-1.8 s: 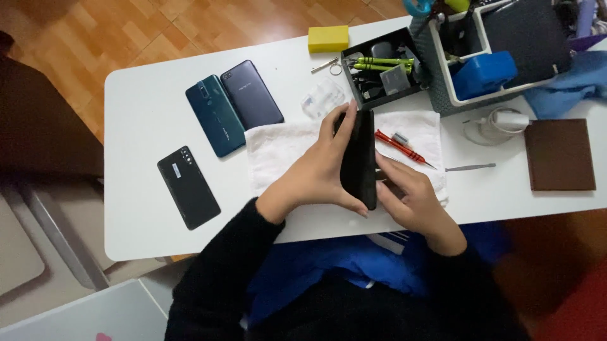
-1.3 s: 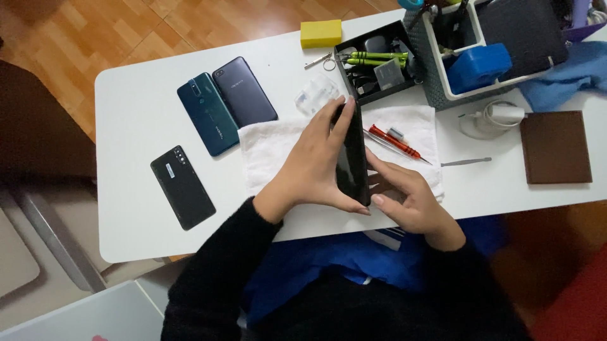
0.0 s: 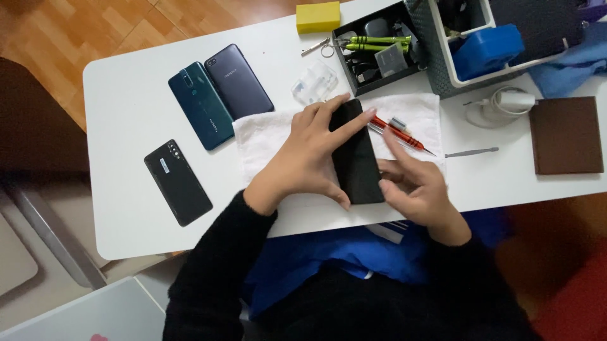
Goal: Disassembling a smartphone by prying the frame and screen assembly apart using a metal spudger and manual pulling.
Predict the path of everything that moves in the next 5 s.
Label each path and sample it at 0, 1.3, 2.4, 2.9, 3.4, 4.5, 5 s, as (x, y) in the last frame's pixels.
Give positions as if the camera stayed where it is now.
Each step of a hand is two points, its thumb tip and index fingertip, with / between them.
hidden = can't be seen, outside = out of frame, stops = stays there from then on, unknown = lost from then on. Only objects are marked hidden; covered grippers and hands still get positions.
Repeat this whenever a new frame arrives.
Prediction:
black smartphone with dark screen: (356, 153) (374, 151) (379, 152) (376, 154) (372, 159) (358, 150) (357, 151)
left hand: (347, 219)/(373, 111) (376, 190)/(345, 121) (381, 183)/(349, 121) (378, 180)/(344, 121) (367, 174)/(342, 121) (346, 143)/(348, 117) (345, 140)/(349, 117)
right hand: (382, 185)/(388, 133) (402, 190)/(428, 119) (418, 192)/(436, 127) (420, 184)/(429, 131) (421, 170)/(422, 141) (411, 167)/(408, 158) (409, 168)/(402, 157)

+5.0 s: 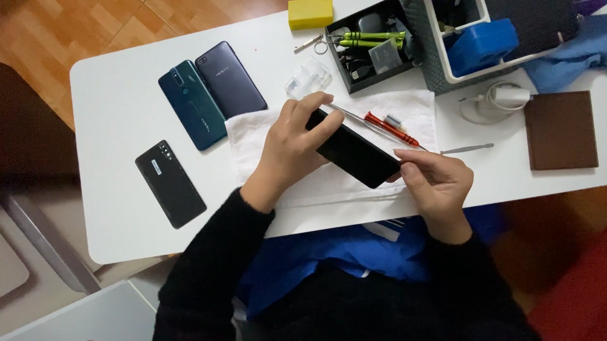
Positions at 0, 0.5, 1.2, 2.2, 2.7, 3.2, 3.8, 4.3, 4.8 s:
black smartphone with dark screen: (353, 150) (352, 158) (364, 144) (366, 141) (369, 147) (364, 153) (364, 156) (362, 156) (358, 160)
left hand: (341, 138)/(345, 115) (350, 134)/(344, 121) (364, 174)/(339, 113) (365, 171)/(345, 110) (380, 170)/(366, 114) (376, 173)/(370, 124) (376, 179)/(375, 133) (373, 178)/(375, 136) (369, 181)/(378, 150)
right hand: (406, 166)/(398, 155) (394, 190)/(378, 172) (402, 175)/(413, 129) (404, 171)/(419, 125) (394, 166)/(412, 123) (386, 168)/(402, 121) (401, 165)/(404, 130) (410, 162)/(402, 136) (404, 163)/(402, 141)

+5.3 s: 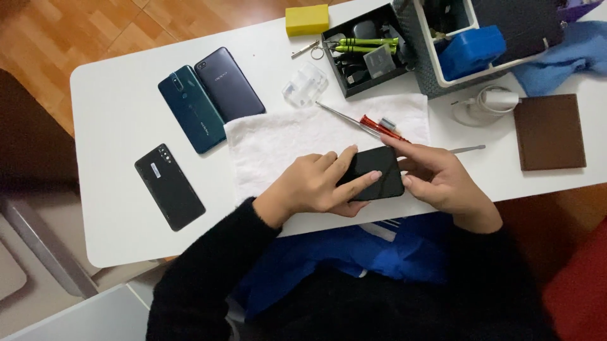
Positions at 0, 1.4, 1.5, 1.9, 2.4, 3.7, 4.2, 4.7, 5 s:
black smartphone with dark screen: (358, 175) (351, 189) (350, 189) (351, 194) (351, 193) (354, 199) (358, 189) (361, 195) (362, 195)
left hand: (364, 197)/(381, 175) (358, 211)/(378, 189) (357, 210)/(377, 189) (357, 214)/(377, 192) (356, 211)/(376, 190) (365, 217)/(381, 201) (376, 212)/(388, 202) (373, 219)/(390, 209) (375, 213)/(389, 206)
right hand: (400, 179)/(386, 137) (403, 191)/(383, 162) (402, 192)/(383, 163) (398, 190)/(381, 168) (398, 185)/(383, 168) (402, 185)/(385, 177) (411, 201)/(391, 188) (401, 202)/(384, 192) (400, 201)/(384, 195)

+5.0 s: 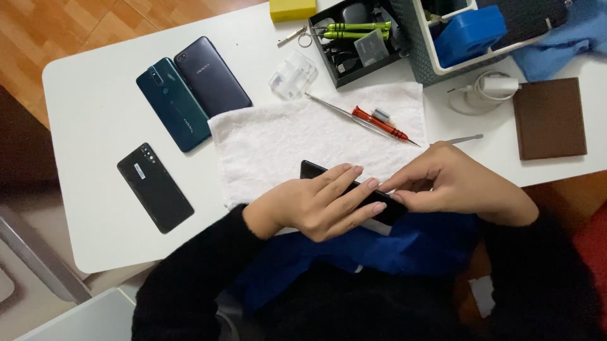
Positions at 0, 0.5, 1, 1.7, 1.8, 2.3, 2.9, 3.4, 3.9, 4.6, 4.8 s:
black smartphone with dark screen: (354, 193) (353, 191) (353, 188) (355, 199) (352, 198) (352, 183) (329, 155) (321, 158) (320, 162) stops
left hand: (368, 212)/(382, 205) (365, 207)/(380, 200) (372, 202)/(384, 193) (362, 217)/(359, 172) (364, 210)/(358, 158) (347, 195)/(323, 131) (347, 187)/(316, 89) (343, 180)/(303, 94) (354, 187)/(298, 102) (355, 191)/(297, 104) (358, 191)/(300, 105)
right hand: (394, 198)/(377, 192) (394, 191)/(378, 187) (396, 186)/(377, 186) (387, 204)/(352, 185) (382, 208)/(356, 185) (376, 187)/(356, 178) (349, 166)/(341, 164) (334, 161)/(336, 167) (337, 158)/(331, 164) (326, 137)/(321, 140) (320, 132)/(318, 139)

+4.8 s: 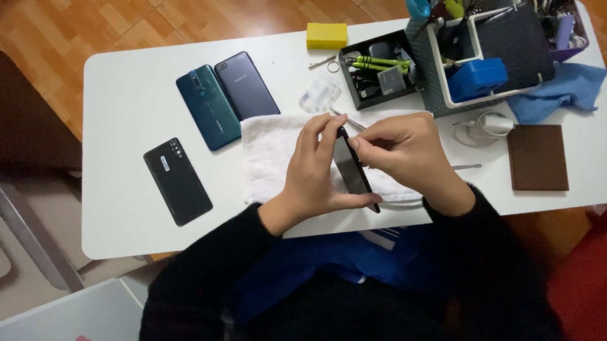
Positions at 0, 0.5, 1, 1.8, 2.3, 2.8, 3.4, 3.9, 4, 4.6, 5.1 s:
black smartphone with dark screen: (353, 168) (353, 169) (355, 177) (345, 155) (341, 153) (342, 153) (344, 149) (350, 138) (351, 134) (335, 122) (335, 121)
left hand: (382, 196)/(345, 114) (383, 196)/(340, 115) (383, 206)/(342, 130) (366, 188)/(334, 107) (362, 172)/(331, 106) (363, 172)/(329, 101) (367, 171)/(339, 99) (354, 172)/(343, 92) (346, 176)/(350, 96) (344, 162)/(321, 73) (348, 161)/(321, 74)
right hand: (356, 139)/(353, 145) (347, 135)/(346, 124) (350, 155)/(324, 101) (358, 179)/(345, 118) (359, 174)/(337, 129) (362, 177)/(332, 129) (364, 172)/(341, 123) (374, 142)/(362, 111) (379, 134)/(373, 99) (346, 156)/(357, 90) (345, 156)/(357, 90)

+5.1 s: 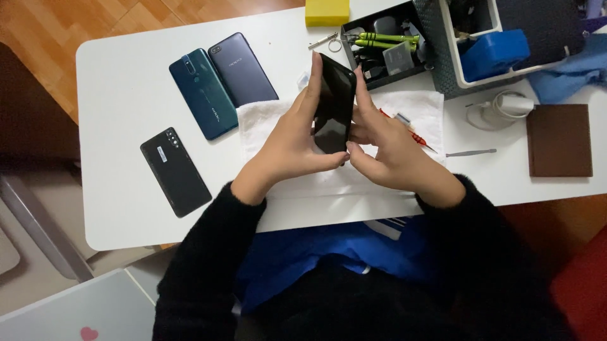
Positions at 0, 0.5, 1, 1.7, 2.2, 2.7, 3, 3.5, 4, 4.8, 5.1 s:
black smartphone with dark screen: (334, 107) (329, 107) (337, 117) (343, 132) (344, 139) (345, 137) (345, 137) (348, 143) (347, 141) (353, 153) (351, 149)
left hand: (350, 150)/(317, 54) (352, 143)/(309, 56) (360, 150)/(325, 66) (359, 163)/(337, 82) (355, 165)/(333, 101) (356, 161)/(327, 88) (353, 161)/(336, 100) (351, 165)/(341, 106) (350, 164)/(338, 106) (349, 166)/(351, 107) (351, 164)/(345, 102)
right hand: (346, 145)/(358, 71) (352, 135)/(349, 89) (367, 131)/(355, 110) (376, 120)/(357, 105) (388, 137)/(365, 129) (376, 152)/(367, 118) (376, 154)/(364, 91) (379, 152)/(350, 107) (386, 152)/(331, 94) (372, 138)/(338, 123) (370, 134)/(335, 116)

